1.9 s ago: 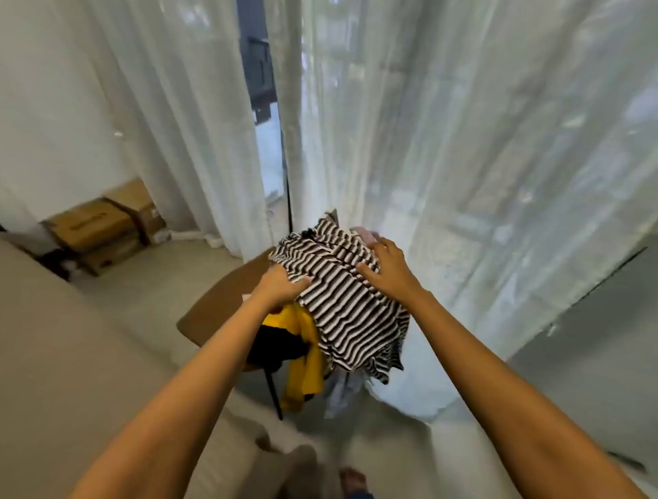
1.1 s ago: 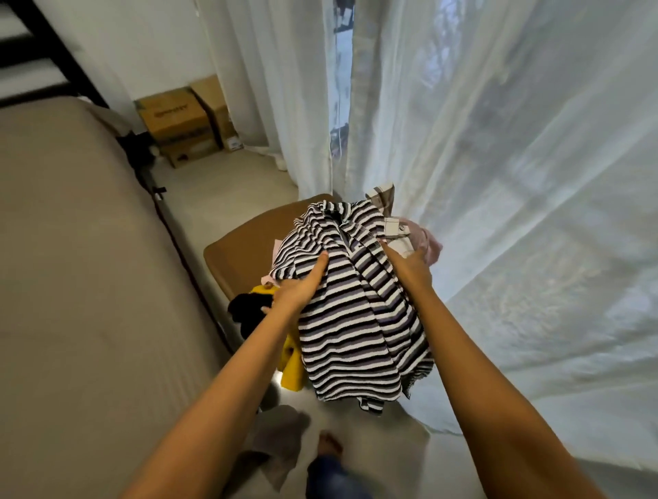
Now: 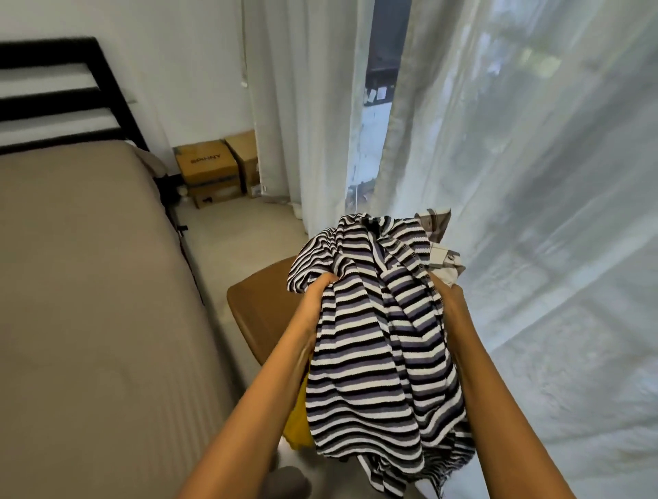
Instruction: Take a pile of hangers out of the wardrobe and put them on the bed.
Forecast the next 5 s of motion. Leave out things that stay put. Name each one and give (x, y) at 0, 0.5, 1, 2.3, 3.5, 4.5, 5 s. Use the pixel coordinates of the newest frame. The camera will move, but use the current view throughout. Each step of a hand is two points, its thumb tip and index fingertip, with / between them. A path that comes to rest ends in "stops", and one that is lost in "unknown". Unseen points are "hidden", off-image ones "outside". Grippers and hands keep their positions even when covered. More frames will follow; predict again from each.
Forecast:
black and white striped shirt: (378, 345) outside outside outside hidden hidden hidden
pile of yellow, pink and plaid clothes: (370, 345) outside outside outside hidden hidden hidden
left hand: (340, 276)/(350, 284) outside outside outside unknown
right hand: (422, 271)/(419, 272) (75, 63)/(111, 73) outside outside unknown

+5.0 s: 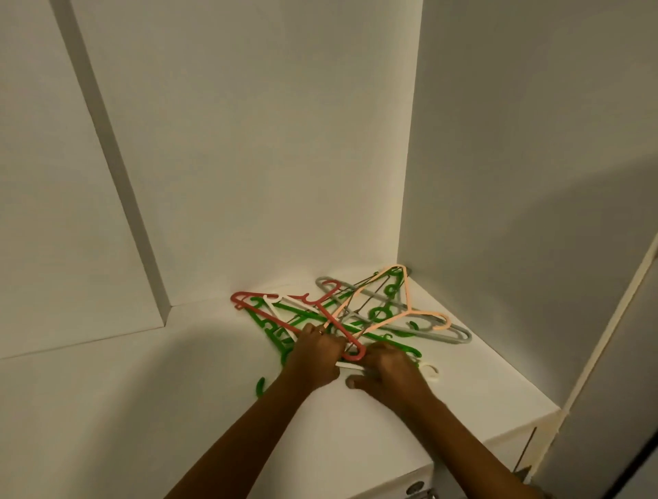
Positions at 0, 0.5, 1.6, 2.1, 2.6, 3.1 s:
bunch of colorful hangers: (344, 321) (344, 325) (338, 333) (345, 334) (351, 330) (352, 315)
left hand: (338, 355)/(341, 340) (333, 358)/(340, 325) (329, 369)/(324, 327) (333, 363)/(329, 316) (341, 368)/(347, 322) (342, 345)/(344, 313)
right hand: (349, 373)/(351, 363) (366, 332)/(361, 315) (377, 337)/(363, 330) (379, 339)/(361, 319) (445, 356)/(438, 356) (416, 366)/(404, 356)

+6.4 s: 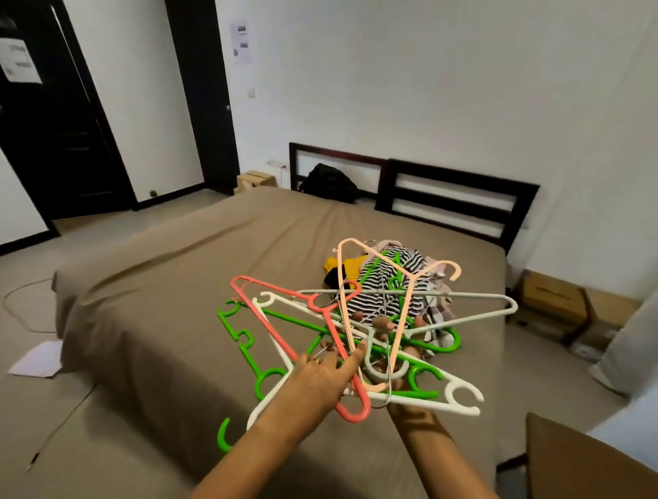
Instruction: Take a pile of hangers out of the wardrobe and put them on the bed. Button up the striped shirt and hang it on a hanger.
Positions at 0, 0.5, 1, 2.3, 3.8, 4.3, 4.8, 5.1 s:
black and white striped shirt: (386, 280) (386, 280) (386, 280) (374, 290) (355, 289) (345, 307) (330, 355) (334, 372)
bunch of colorful hangers: hidden hidden (239, 241) (233, 273) stops

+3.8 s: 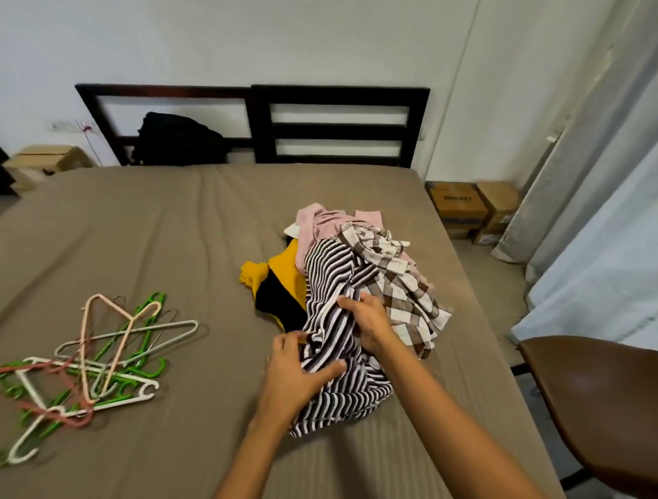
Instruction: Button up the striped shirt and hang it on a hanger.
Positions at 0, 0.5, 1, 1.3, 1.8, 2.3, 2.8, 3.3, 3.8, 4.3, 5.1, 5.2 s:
black and white striped shirt: (337, 334) (345, 384) (361, 476) (368, 481) (373, 459) (366, 493) (356, 401) (353, 398) stops
left hand: (346, 362)/(314, 336) (342, 347)/(349, 350) (323, 341)/(309, 343) (287, 383)/(288, 368) (297, 327)/(299, 334) (277, 402)/(268, 419) (349, 320)/(334, 309) (372, 471)/(363, 485) (352, 474)/(345, 477) (339, 495)/(339, 495) (324, 481)/(325, 482) (314, 477)/(316, 480)
right hand: (334, 303)/(335, 300) (355, 364)/(347, 338) (377, 361)/(377, 355) (419, 381)/(404, 370) (431, 349)/(428, 347) (440, 445)/(446, 424) (376, 308)/(395, 304) (380, 492)/(380, 488) (375, 491)/(371, 493) outside (336, 494)/(334, 492) outside/(357, 491)

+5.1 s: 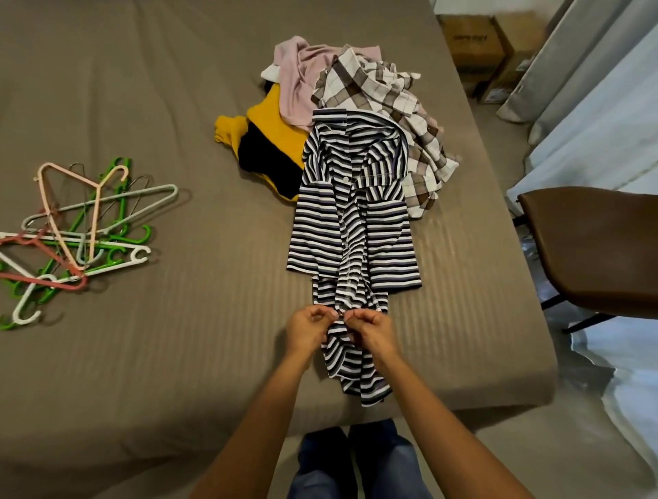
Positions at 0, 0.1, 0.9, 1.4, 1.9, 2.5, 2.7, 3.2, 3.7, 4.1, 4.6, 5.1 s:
black and white striped shirt: (354, 245) (353, 245) (357, 252) (360, 254) (360, 254) (363, 256) (364, 256) (363, 254) (363, 257) stops
left hand: (335, 312)/(336, 313) (325, 310)/(328, 311) (352, 299)/(352, 292) (368, 297)/(375, 288) (367, 298)/(368, 299) (366, 303)/(385, 304) (368, 299)/(385, 303) (375, 309)/(374, 303) (380, 318)/(379, 311) (383, 331)/(376, 321) (385, 321)/(371, 315) (378, 318)/(373, 316)
right hand: (347, 321)/(345, 319) (358, 326)/(364, 320) (397, 318)/(396, 304) (383, 316)/(387, 303) (410, 313)/(424, 315) (399, 337)/(412, 325) (391, 315)/(416, 311) (401, 318)/(401, 302) (386, 317)/(389, 307) (383, 332)/(388, 330) (389, 323)/(391, 319) (385, 328)/(386, 327)

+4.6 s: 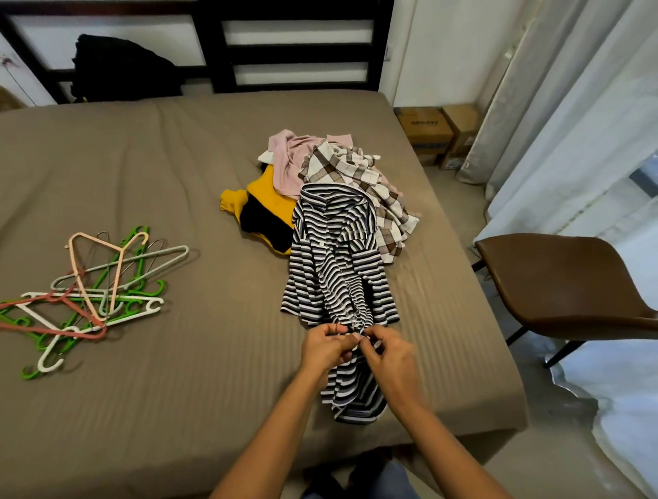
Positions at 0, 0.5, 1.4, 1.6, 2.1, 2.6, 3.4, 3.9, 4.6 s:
left hand: (359, 337)/(348, 333) (354, 336)/(349, 333) (347, 337)/(330, 331) (346, 340)/(334, 334) (357, 348)/(342, 339) (347, 319)/(342, 318) (349, 309)/(340, 301) (343, 311)/(346, 299) (346, 313)/(331, 300)
right hand: (361, 337)/(363, 334) (359, 341)/(358, 339) (354, 346)/(357, 348) (351, 344)/(354, 348) (342, 332)/(353, 330) (364, 325)/(361, 328) (362, 300)/(362, 302) (351, 313)/(351, 309) (348, 313)/(349, 310)

